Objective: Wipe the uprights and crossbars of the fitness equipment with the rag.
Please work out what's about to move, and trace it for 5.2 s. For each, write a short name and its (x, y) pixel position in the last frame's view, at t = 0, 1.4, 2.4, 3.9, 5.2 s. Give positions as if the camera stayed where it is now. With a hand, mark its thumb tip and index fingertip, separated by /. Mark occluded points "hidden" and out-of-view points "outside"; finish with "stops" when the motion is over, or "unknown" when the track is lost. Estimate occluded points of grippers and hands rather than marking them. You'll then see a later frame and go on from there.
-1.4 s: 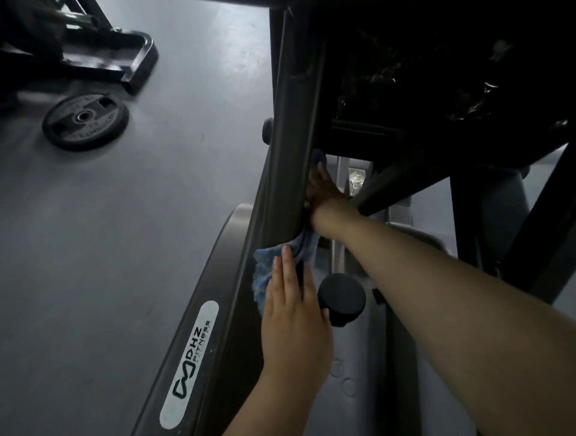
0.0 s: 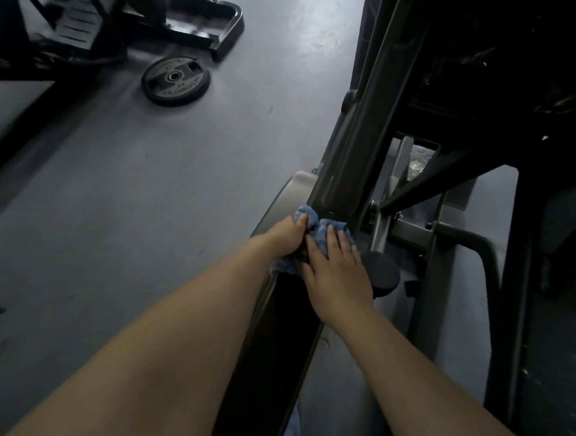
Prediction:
blue zigzag-patterned rag: (315, 236) (317, 206) (271, 352) (242, 426) outside
left hand: (302, 215)/(301, 226) (317, 188)/(320, 217) (241, 318)/(238, 325) outside/(234, 430) outside
right hand: (303, 256)/(309, 227) (296, 260)/(310, 227) (269, 422)/(269, 376) outside outside

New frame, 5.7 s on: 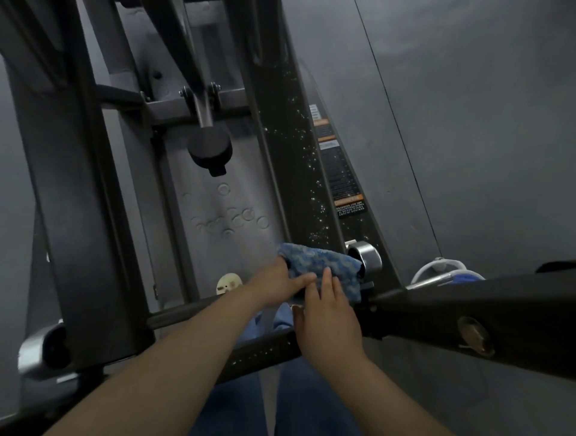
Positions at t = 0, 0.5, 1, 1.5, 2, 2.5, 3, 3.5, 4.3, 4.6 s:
blue zigzag-patterned rag: (321, 268) (309, 222) (320, 275) (308, 208) (301, 180) (280, 96) (276, 101) (251, 34) outside outside
left hand: (312, 267)/(293, 258) (307, 213)/(291, 213) (315, 284)/(303, 269) (295, 203)/(296, 209) (294, 176)/(288, 184) (262, 97)/(275, 98) (259, 97)/(271, 98) (247, 21)/(255, 29) outside outside/(228, 4)
right hand: (293, 335)/(314, 295) (298, 248)/(311, 208) (291, 336)/(312, 314) (294, 230)/(304, 194) (292, 199)/(291, 175) (268, 120)/(266, 99) (259, 118)/(267, 84) (222, 57)/(231, 9) (274, 58)/(294, 33) (282, 65)/(294, 39)

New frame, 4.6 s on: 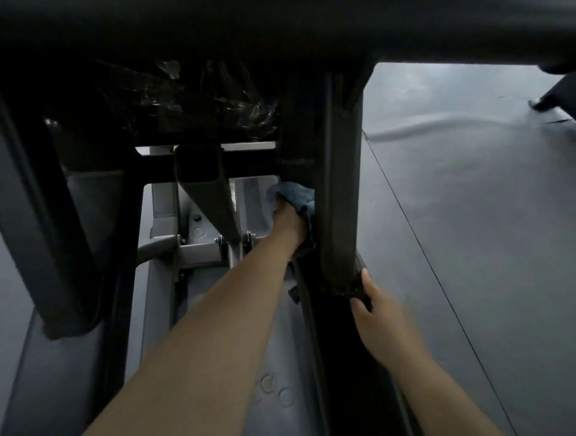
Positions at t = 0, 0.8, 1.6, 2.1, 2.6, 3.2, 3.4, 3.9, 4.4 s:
blue zigzag-patterned rag: (300, 198) outside outside outside outside (363, 412) (359, 385) (338, 317) (350, 272)
left hand: (291, 202)/(285, 205) outside/(324, 409) outside outside outside outside/(379, 419) outside/(382, 378) outside/(360, 372) (376, 380)/(364, 326)
right hand: (352, 295)/(362, 261) outside outside outside outside (394, 387)/(372, 404) (381, 352)/(369, 368) (355, 268)/(342, 270) (326, 213)/(321, 197)

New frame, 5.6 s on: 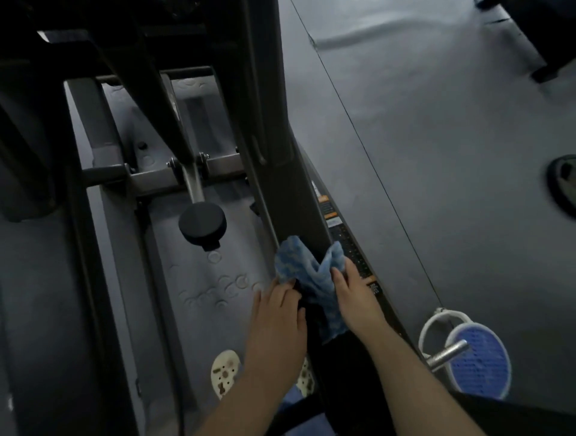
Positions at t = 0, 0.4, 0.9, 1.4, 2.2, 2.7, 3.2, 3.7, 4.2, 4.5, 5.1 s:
blue zigzag-patterned rag: (313, 279) (325, 294) (312, 306) (320, 306) (306, 256) (325, 312) (326, 328) (315, 359) (294, 429) (287, 426) outside
left hand: (299, 313)/(303, 303) (318, 286)/(283, 273) (269, 293)/(278, 272) (294, 310)/(301, 310) (241, 234)/(286, 237) (275, 283)/(318, 302) (276, 283)/(315, 292) (297, 365)/(276, 341) outside/(222, 418) outside/(275, 419) outside
right hand: (331, 268)/(332, 254) (317, 355)/(330, 320) (321, 313)/(329, 281) (317, 346)/(328, 315) (285, 275)/(297, 231) (305, 361)/(320, 306) (320, 341)/(337, 294) (325, 374)/(315, 332) (312, 421)/(288, 378) (293, 416)/(291, 392) outside

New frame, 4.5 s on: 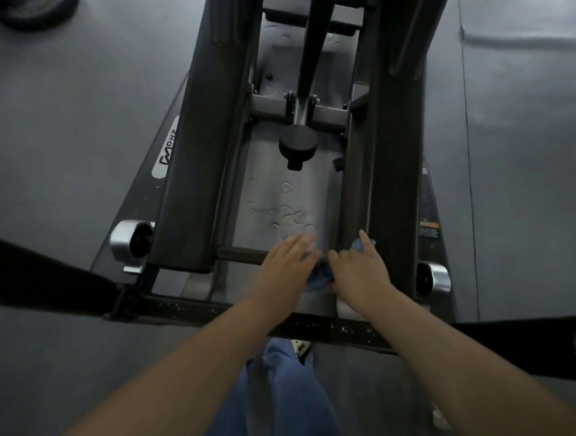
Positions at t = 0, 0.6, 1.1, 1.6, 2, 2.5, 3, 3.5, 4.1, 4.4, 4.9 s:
blue zigzag-patterned rag: (322, 271) (250, 255) (277, 264) (295, 265) (234, 261) (291, 269) (308, 268) (191, 348) (150, 362) (132, 365) (159, 377)
left hand: (307, 295)/(317, 259) (225, 260)/(229, 260) (253, 261)/(255, 253) (276, 256)/(285, 244) (209, 276)/(212, 258) (276, 253)/(277, 240) (283, 288)/(279, 267) (186, 361)/(169, 357) (109, 375)/(102, 394) (77, 386)/(70, 406) (111, 387)/(109, 403)
right hand: (329, 268)/(333, 257) (258, 259)/(258, 248) (290, 264)/(289, 252) (306, 265)/(305, 256) (238, 257)/(237, 243) (305, 264)/(302, 253) (336, 270)/(327, 263) (233, 296)/(220, 290) (185, 296)/(177, 302) (172, 301)/(169, 292) (159, 312)/(163, 301)

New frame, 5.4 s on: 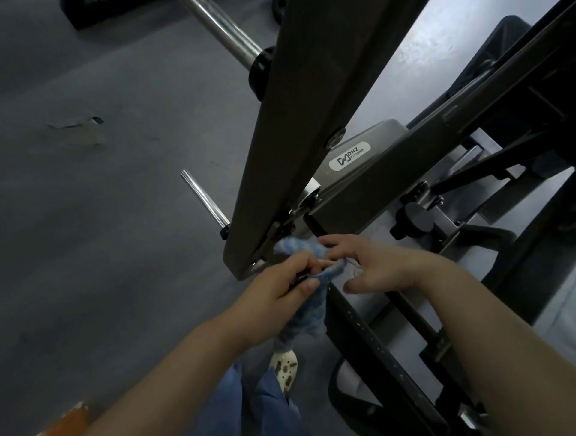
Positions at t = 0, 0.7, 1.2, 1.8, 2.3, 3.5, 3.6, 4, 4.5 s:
blue zigzag-patterned rag: (311, 283) (295, 256) (275, 257) (291, 260) (355, 331) (419, 406) (418, 407) (408, 396) (395, 383)
left hand: (323, 281)/(320, 286) (271, 263)/(264, 264) (276, 235)/(265, 247) (286, 262)/(286, 265) (350, 338)/(352, 344) (392, 403)/(405, 423) (387, 409)/(398, 417) unknown
right hand: (336, 287)/(309, 270) (315, 236)/(306, 230) (284, 236)/(284, 230) (286, 263)/(306, 232) (347, 368)/(377, 316) (396, 435)/(431, 407) outside/(432, 413) unknown

